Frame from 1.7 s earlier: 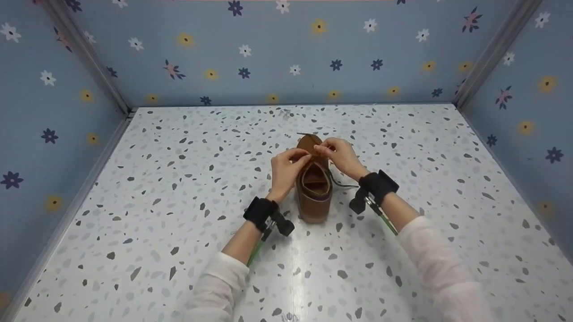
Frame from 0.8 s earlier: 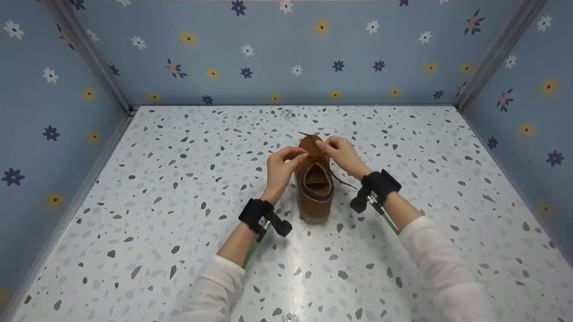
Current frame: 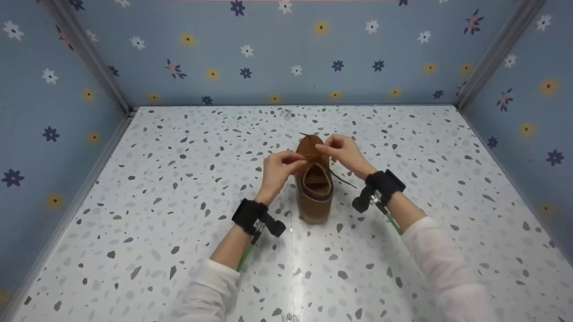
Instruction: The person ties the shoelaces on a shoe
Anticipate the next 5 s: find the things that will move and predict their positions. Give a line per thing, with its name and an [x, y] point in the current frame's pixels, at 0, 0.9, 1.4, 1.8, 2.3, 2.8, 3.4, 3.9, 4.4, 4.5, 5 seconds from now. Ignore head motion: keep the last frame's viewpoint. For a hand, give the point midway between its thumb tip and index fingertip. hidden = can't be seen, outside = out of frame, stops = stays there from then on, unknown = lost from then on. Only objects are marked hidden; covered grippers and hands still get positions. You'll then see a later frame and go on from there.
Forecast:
left hand: [295, 155] [291, 158] [284, 157] [282, 159] [286, 158] [291, 161] [284, 157] [280, 163] [278, 166] stops
right hand: [319, 145] [319, 142] [324, 143] [325, 143] [325, 142] [324, 143] [325, 144] [328, 144] stops

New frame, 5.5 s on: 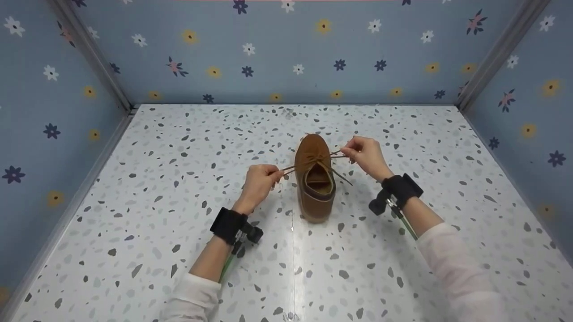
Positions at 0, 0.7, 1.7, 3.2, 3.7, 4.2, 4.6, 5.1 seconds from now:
left hand: [276, 171] [270, 168] [266, 163] [270, 158] [274, 160] [276, 163] [291, 152] [316, 151]

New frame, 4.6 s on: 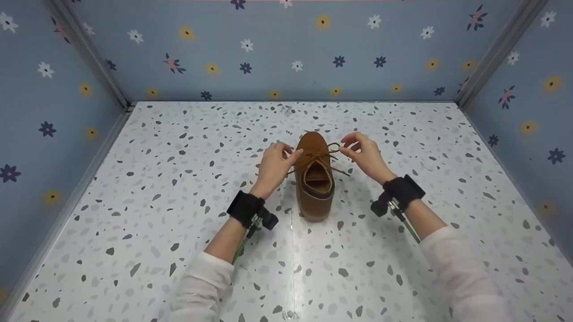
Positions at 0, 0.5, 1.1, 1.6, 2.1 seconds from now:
left hand: [290, 150] [315, 149] [312, 150] [310, 151] unknown
right hand: [335, 142] [333, 147] [318, 146] [317, 151] unknown

